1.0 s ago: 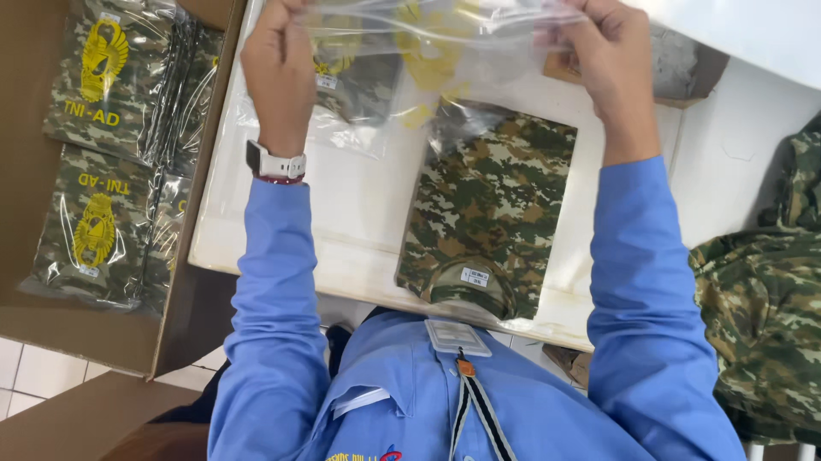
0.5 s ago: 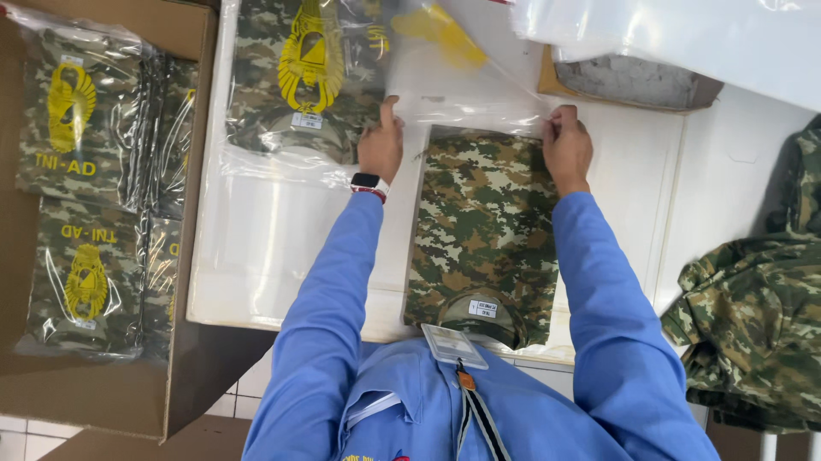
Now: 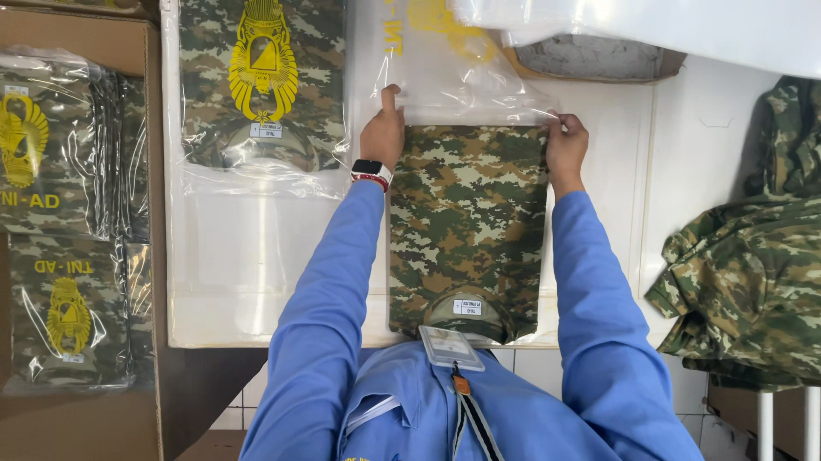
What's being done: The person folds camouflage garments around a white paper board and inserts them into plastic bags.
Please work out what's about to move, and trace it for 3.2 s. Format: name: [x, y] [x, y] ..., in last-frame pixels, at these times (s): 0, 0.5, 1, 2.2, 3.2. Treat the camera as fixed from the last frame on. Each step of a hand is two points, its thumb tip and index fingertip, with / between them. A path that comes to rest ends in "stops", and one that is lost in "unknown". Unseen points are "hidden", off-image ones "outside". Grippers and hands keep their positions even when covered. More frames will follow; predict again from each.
clear plastic bag with yellow emblem: [462, 70] [472, 87] [456, 86] [442, 88] [453, 101]
folded camouflage shirt: [467, 233] [467, 233] [462, 250] [465, 250] [471, 245]
left hand: [399, 109]/[396, 92] [399, 134]/[394, 119] [386, 140]/[381, 126] [382, 159]/[377, 150] [392, 195]/[386, 196]
right hand: [555, 113]/[552, 118] [548, 170]/[543, 169] [433, 213]/[417, 208] [388, 213]/[392, 214] [544, 169]/[545, 171]

